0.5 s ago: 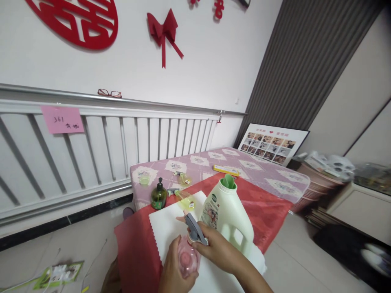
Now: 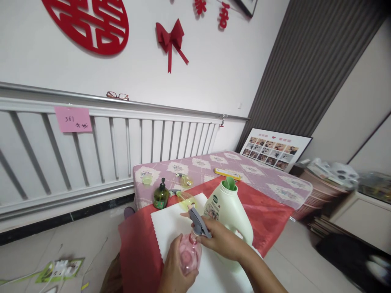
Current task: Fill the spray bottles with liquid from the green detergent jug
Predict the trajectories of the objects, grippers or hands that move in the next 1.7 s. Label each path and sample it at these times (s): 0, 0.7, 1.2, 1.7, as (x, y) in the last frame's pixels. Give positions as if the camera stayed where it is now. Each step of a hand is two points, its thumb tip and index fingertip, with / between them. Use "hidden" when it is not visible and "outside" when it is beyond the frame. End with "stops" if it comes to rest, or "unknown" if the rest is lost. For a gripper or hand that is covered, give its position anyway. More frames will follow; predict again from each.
left hand: (189, 270)/(180, 236) (187, 269)/(179, 237) (188, 262)/(180, 236) (188, 266)/(180, 235)
right hand: (196, 237)/(187, 224) (194, 243)/(186, 230) (192, 239)/(189, 234) (192, 238)/(190, 234)

